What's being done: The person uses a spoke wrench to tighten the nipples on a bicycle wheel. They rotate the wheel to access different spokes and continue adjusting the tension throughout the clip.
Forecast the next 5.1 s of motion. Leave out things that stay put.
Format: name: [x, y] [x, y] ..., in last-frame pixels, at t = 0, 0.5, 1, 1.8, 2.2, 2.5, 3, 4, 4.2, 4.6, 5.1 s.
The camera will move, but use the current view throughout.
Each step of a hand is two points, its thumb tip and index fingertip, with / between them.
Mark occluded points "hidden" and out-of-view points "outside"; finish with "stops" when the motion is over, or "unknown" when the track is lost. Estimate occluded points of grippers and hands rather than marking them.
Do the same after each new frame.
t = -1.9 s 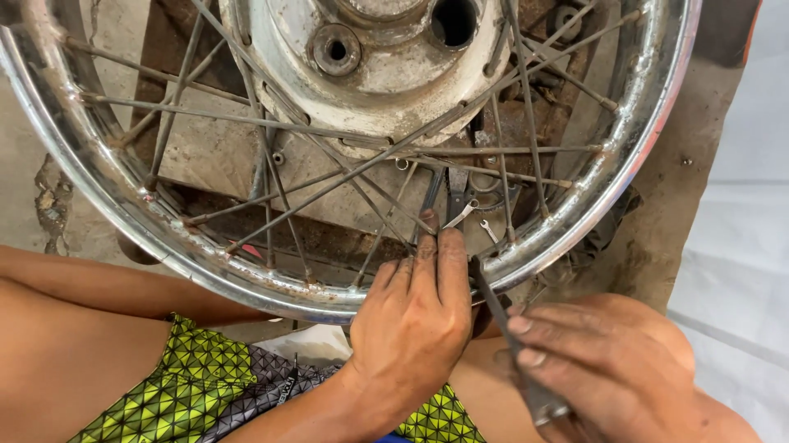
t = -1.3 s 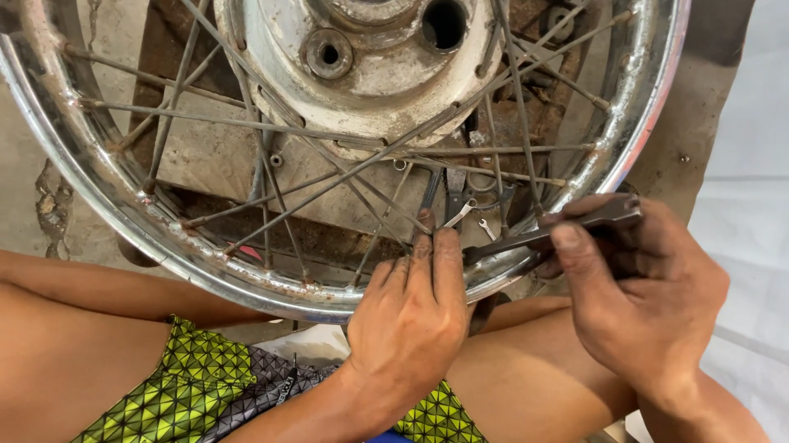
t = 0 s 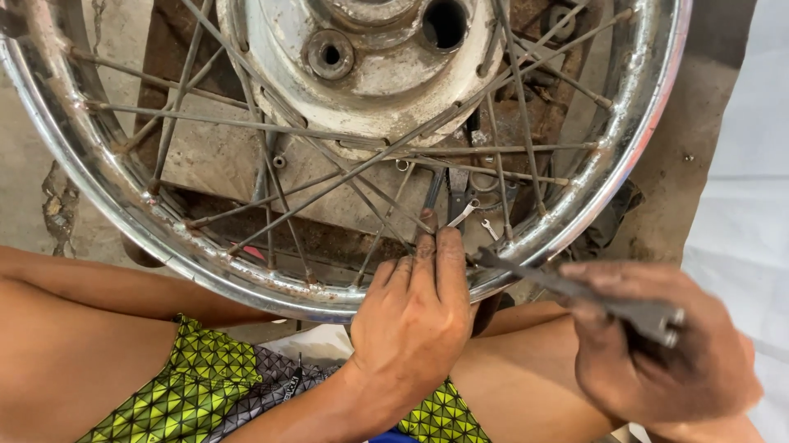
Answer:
chrome spoked wheel: [357, 62] [362, 61] [356, 60] [364, 58] [356, 51] [363, 52] [356, 57] [357, 47] [355, 46] [366, 38] [364, 31]
dark metal spoke wrench: [577, 292] [491, 345] [551, 237] [489, 342] [549, 240] [552, 267] [518, 197] [557, 291] [519, 310] [517, 316] [662, 242]
left hand: [449, 263]/[442, 222] [444, 266]/[442, 222] [446, 260]/[439, 220] [449, 266]/[442, 220] [450, 263]/[441, 220] [453, 261]/[443, 220] [467, 266]/[441, 223] [463, 257]/[444, 220] [458, 259]/[441, 221] [455, 264]/[446, 217] [466, 289]/[452, 213]
right hand: [579, 303]/[616, 276] [498, 391]/[500, 359] [556, 237]/[573, 216] [492, 364]/[497, 330] [544, 239]/[560, 224] [542, 268]/[563, 245] [537, 172]/[592, 112] [554, 315]/[620, 286] [515, 340]/[548, 327] [518, 343]/[534, 320] [696, 216]/[721, 185]

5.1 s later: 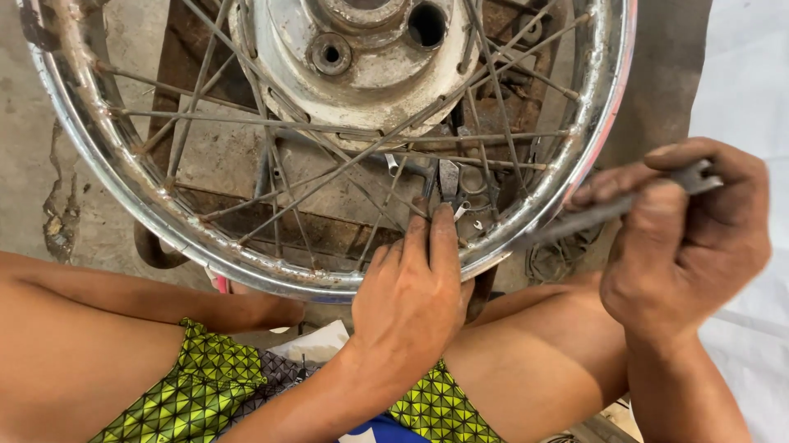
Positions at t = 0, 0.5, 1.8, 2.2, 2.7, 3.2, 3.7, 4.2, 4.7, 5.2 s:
chrome spoked wheel: [353, 54] [359, 53] [351, 42] [358, 51] [376, 44] [376, 33] [396, 28] [427, 8] outside outside
dark metal spoke wrench: [613, 208] [538, 279] [493, 277] [530, 256] [553, 298] [514, 291] [624, 293] outside [740, 144] [630, 117]
small brass spoke nipple: hidden hidden hidden hidden [523, 274] [555, 268] [587, 263] outside hidden hidden
left hand: [459, 275]/[439, 204] [443, 241]/[451, 214] [436, 250]/[430, 243] [446, 263]/[435, 252] [470, 266]/[455, 253] [472, 266]/[457, 256] [428, 266]/[467, 255] [457, 322]/[482, 256] [416, 307]/[457, 244] [408, 301]/[461, 243]
right hand: [635, 182]/[654, 155] [519, 277]/[503, 235] [474, 271]/[474, 249] [519, 271]/[497, 255] [508, 279]/[532, 274] [476, 270]/[495, 281] [579, 274]/[604, 263] outside [721, 121]/[697, 118] [623, 104]/[608, 130]

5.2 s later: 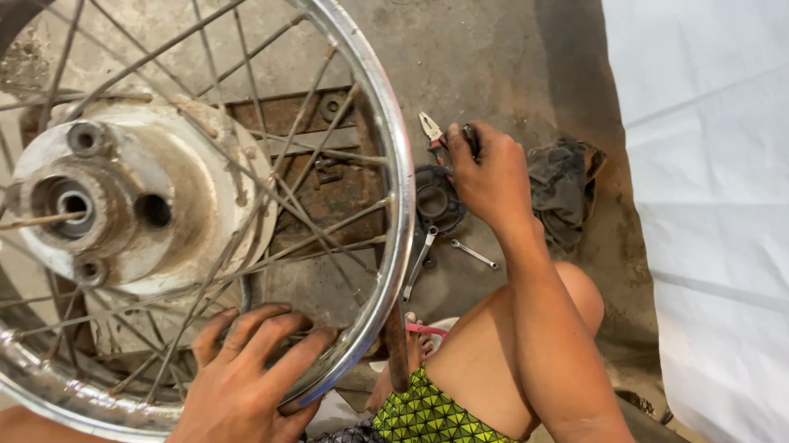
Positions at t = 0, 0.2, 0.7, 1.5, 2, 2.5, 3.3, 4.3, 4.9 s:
chrome spoked wheel: [129, 199] [138, 203] [90, 267] [165, 218] [130, 251] [137, 247] [152, 223] [130, 229] [136, 227]
dark metal spoke wrench: [471, 138] [464, 147] [495, 168] [378, 366] [448, 263] [397, 319] [409, 256] [380, 307] [424, 376]
left hand: [311, 402]/[330, 338] [316, 400]/[331, 340] [263, 411]/[235, 373] [11, 335]/outside [176, 429]/[47, 439] [283, 437]/[210, 350] [272, 424]/[227, 345] [287, 438]/[220, 344] [281, 430]/[221, 346]
right hand: [454, 132]/[461, 155] [446, 140]/[447, 155] [516, 140]/[490, 137] [378, 365]/[348, 343] [429, 264]/[420, 209] [422, 309]/[420, 273] [431, 235]/[423, 208] [407, 309]/[388, 288] [453, 389]/[474, 381]

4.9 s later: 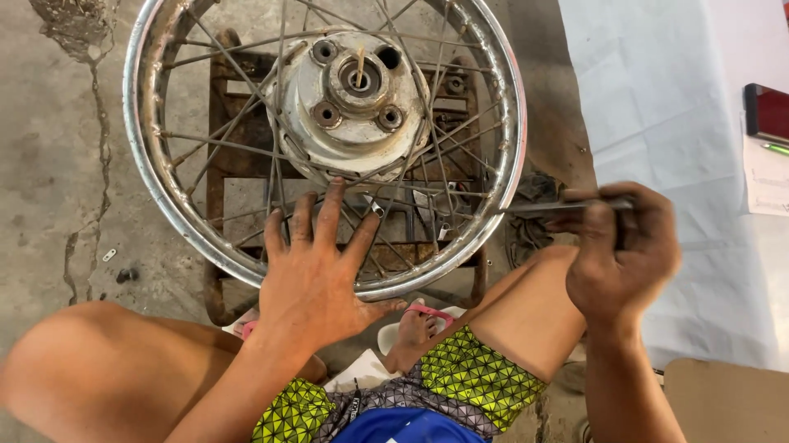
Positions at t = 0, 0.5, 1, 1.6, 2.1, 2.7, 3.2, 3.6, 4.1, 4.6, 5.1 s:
chrome spoked wheel: [348, 101] [341, 103] [340, 105] [339, 105] [340, 104] [337, 101] [336, 105] [331, 104] [329, 107] [341, 100] [351, 102]
dark metal spoke wrench: [567, 207] [503, 216] [454, 264] [493, 228] [492, 224] [462, 233] [417, 248] hidden hidden hidden hidden
left hand: [396, 298]/[368, 215] [401, 298]/[365, 215] [396, 297]/[369, 214] [400, 298]/[368, 213] [397, 302]/[367, 211] [401, 304]/[368, 212] [389, 292]/[364, 214] [380, 307]/[363, 220] [141, 116]/[102, 102] [144, 125]/[127, 88] [147, 119]/[137, 85]
right hand: [593, 206]/[611, 194] [541, 202]/[545, 193] [458, 273]/[451, 267] [518, 225]/[524, 213] [517, 212]/[519, 212] [471, 224]/[477, 221] [425, 239]/[434, 268] [390, 243]/[393, 257] [427, 238]/[367, 211] [341, 251]/[292, 237] [313, 252]/[291, 244]

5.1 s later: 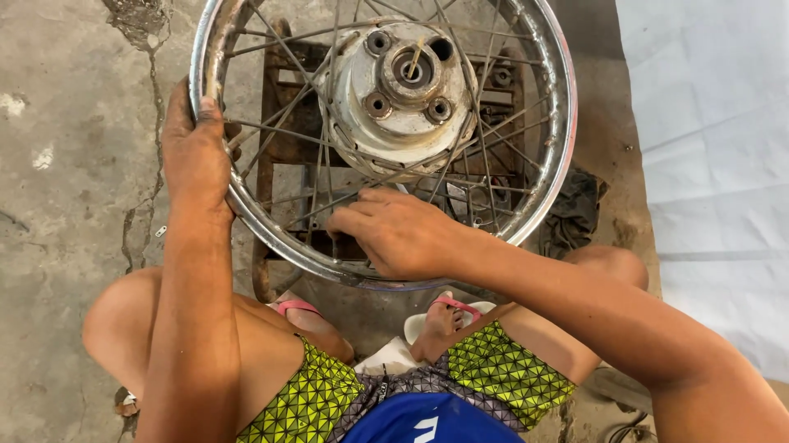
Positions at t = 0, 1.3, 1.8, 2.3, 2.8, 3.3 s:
dark metal spoke wrench: hidden [511, 220] [511, 219] [528, 218] [522, 220] [453, 199]
left hand: [210, 102]/[202, 70] [201, 107]/[193, 74] [198, 106]/[191, 75] [206, 104]/[197, 73] [210, 109]/[199, 79] [214, 114]/[200, 86]
right hand: [356, 238]/[336, 229] [592, 138]/[578, 139] [579, 156]/[580, 138] [565, 191]/[549, 157] [560, 191]/[531, 168] [464, 199]/[441, 182]

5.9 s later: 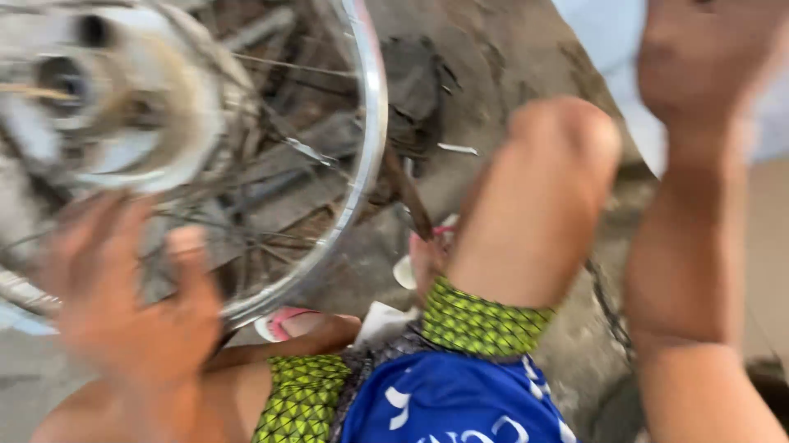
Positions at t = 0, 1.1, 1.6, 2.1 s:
chrome spoked wheel: [111, 105] [169, 175] [166, 177] outside
dark metal spoke wrench: hidden [718, 106] [699, 275] [459, 331]
left hand: [200, 228]/[165, 191] [164, 221]/[146, 200] [195, 270]/[183, 241] [37, 354]/outside
right hand: outside/[651, 23] [671, 77]/[669, 81] outside [595, 345]/outside

